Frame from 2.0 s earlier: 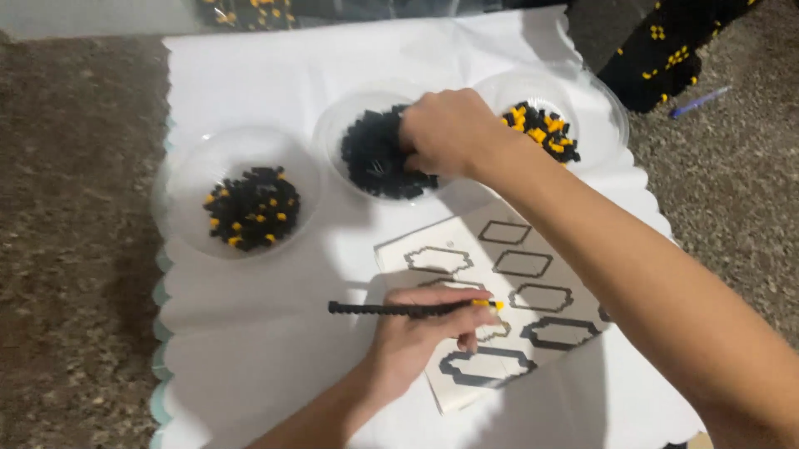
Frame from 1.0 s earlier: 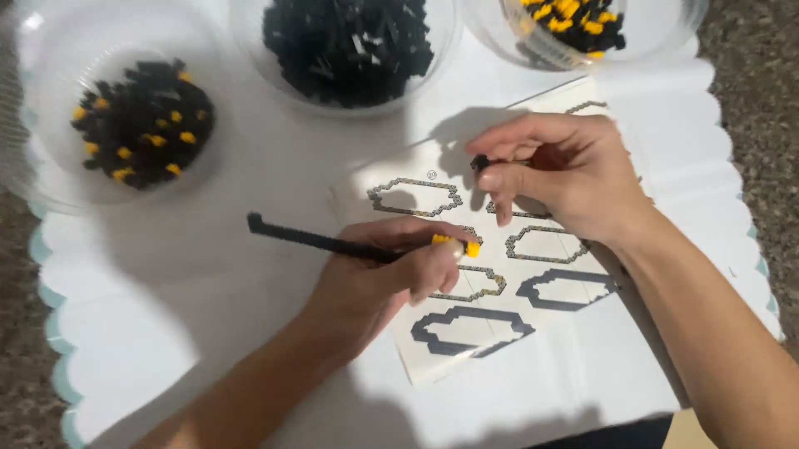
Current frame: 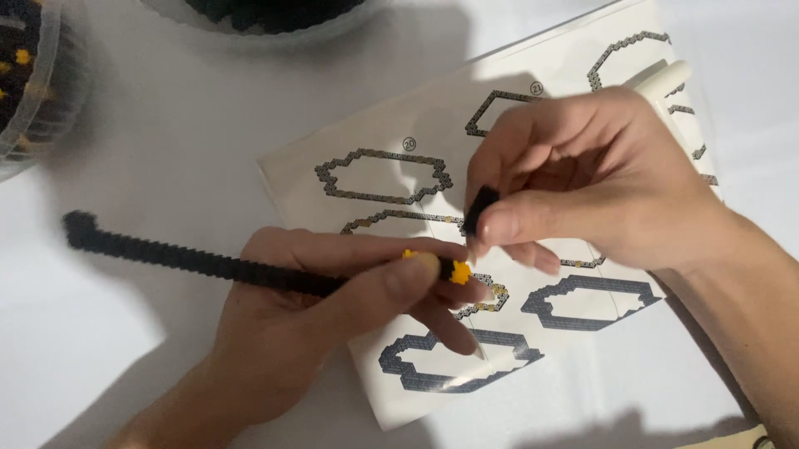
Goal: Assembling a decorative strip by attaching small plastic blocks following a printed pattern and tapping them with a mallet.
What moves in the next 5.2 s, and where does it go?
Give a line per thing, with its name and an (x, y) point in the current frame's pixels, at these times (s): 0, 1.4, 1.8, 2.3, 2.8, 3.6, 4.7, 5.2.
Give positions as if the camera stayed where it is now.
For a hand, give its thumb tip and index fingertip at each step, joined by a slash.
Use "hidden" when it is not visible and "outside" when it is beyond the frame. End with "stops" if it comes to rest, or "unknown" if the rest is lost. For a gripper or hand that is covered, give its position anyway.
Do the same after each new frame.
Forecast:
black and yellow block strip: (268, 274) (258, 269) (256, 269) (247, 268) (226, 274) (220, 264) (212, 286) (245, 338)
short black block: (481, 210) (473, 240) (473, 244) (464, 238) (452, 223) (454, 230) (438, 273) (465, 322)
left hand: (420, 271)/(464, 259) (403, 244)/(448, 252) (401, 242)/(444, 247) (400, 238)/(441, 246) (396, 227)/(436, 241) (437, 267)/(444, 249) (450, 295)/(446, 300) (473, 357)/(457, 333)
right hand: (487, 233)/(485, 222) (490, 251)/(473, 235) (488, 257)/(471, 231) (475, 250)/(466, 232) (459, 240)/(456, 225) (464, 245)/(460, 217) (467, 266)/(432, 256) unknown

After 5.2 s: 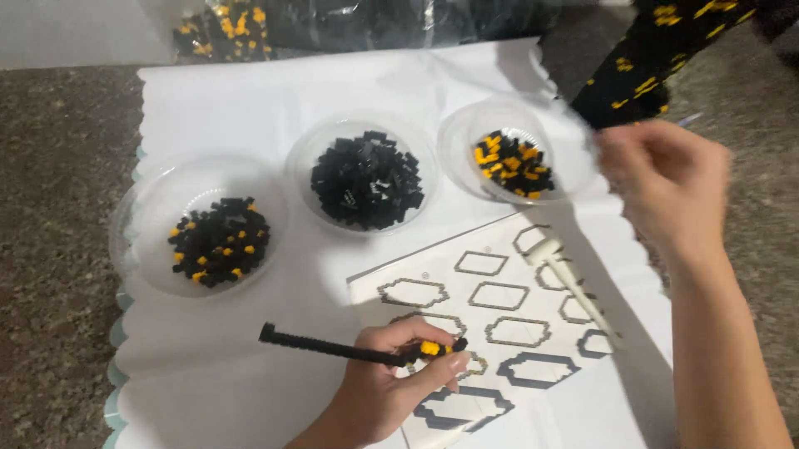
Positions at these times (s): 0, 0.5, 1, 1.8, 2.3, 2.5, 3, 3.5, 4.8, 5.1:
black and yellow block strip: (365, 354) (357, 348) (351, 341) (354, 330) (357, 310) (350, 309) (352, 308) (372, 304) (345, 279) (369, 257)
short black block: (459, 344) (454, 333) (449, 327) (448, 327) (442, 316) (441, 314) (441, 313) (442, 311) hidden hidden
small black block: hidden hidden hidden (472, 287) (457, 291) (446, 290) (454, 294) (455, 296) (456, 306) (451, 315)
left hand: (463, 354)/(457, 354) (457, 354)/(450, 348) (454, 343)/(446, 345) (450, 341)/(454, 323) (441, 329)/(444, 313) (438, 327)/(441, 314) (440, 325)/(446, 315) (424, 306)/(452, 308) (424, 307)/(420, 341) (424, 310)/(431, 324)
right hand: (602, 139)/(595, 154) (549, 137)/(552, 151) (533, 180)/(548, 179) (467, 303)/(467, 288) (454, 302)/(445, 293) (453, 294)/(433, 289) (460, 301)/(442, 292) (465, 301)/(450, 295) (461, 316)/(451, 303) (458, 324)/(446, 312)

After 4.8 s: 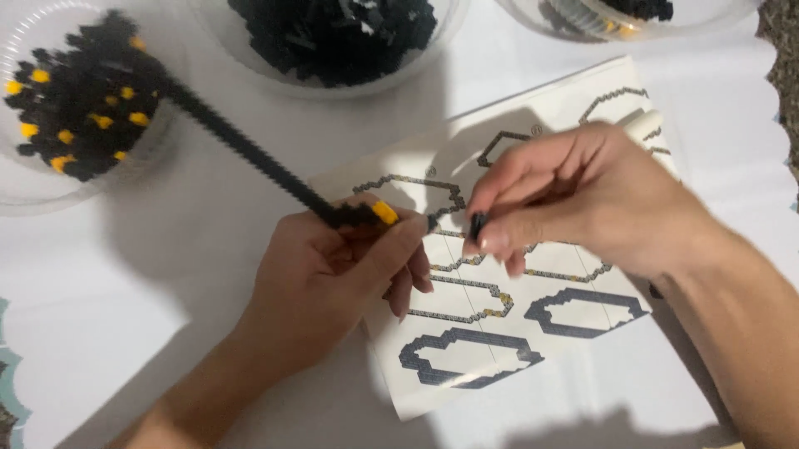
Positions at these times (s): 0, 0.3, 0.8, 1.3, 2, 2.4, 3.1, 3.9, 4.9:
black and yellow block strip: (281, 175) (326, 134) (352, 139) (366, 146) (388, 156) (388, 161) (385, 161) (342, 162) (263, 220)
small black block: (477, 226) (467, 240) (459, 250) (458, 259) (462, 277) (460, 276) (452, 263) (451, 263) (425, 234)
left hand: (422, 227)/(412, 281) (423, 233)/(433, 253) (430, 243)/(427, 285) (435, 255)/(438, 285) (445, 274)/(433, 311) (443, 272)/(432, 314) (441, 262)/(430, 305) (442, 287)/(451, 270) (418, 252)/(415, 231)
right hand: (485, 243)/(470, 220) (478, 255)/(460, 233) (476, 264)/(451, 243) (477, 275)/(451, 250) (480, 295)/(454, 267) (478, 292)/(452, 269) (465, 280)/(446, 264) (459, 268)/(452, 245) (479, 207)/(458, 243)

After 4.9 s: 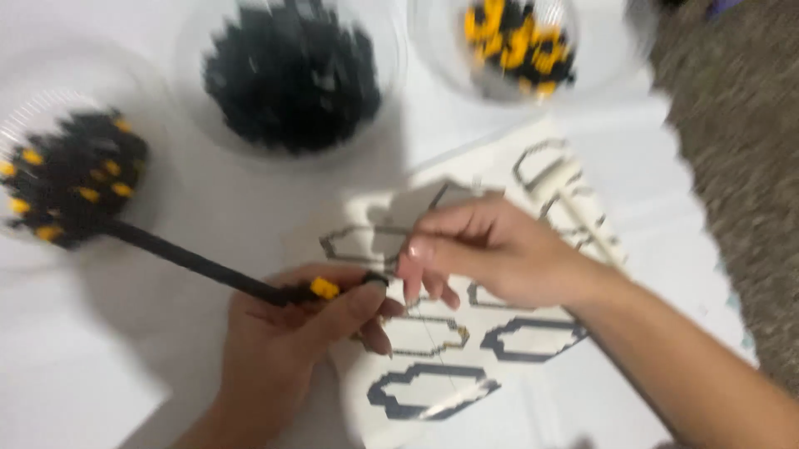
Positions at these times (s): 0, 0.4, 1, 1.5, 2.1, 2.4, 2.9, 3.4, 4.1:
black and yellow block strip: (233, 279) (297, 296) (282, 301) (274, 291) (266, 296) (266, 294) (252, 284) (243, 243) (261, 264)
small black block: (377, 279) (418, 308) (410, 317) (407, 302) (406, 310) (404, 303) hidden hidden hidden
left hand: (372, 296)/(369, 277) (423, 333)/(414, 306) (420, 339)/(406, 324) (415, 323)/(404, 307) (415, 335)/(406, 319) (414, 334)/(405, 311) (396, 314)/(395, 303) (370, 270)/(378, 288) (390, 298)/(403, 322)
right hand: (418, 255)/(407, 285) (445, 207)/(434, 240) outside/(552, 1) outside/(593, 23) (551, 21)/(590, 24) outside outside/(624, 33) (407, 258)/(388, 239) (550, 18)/(543, 21)

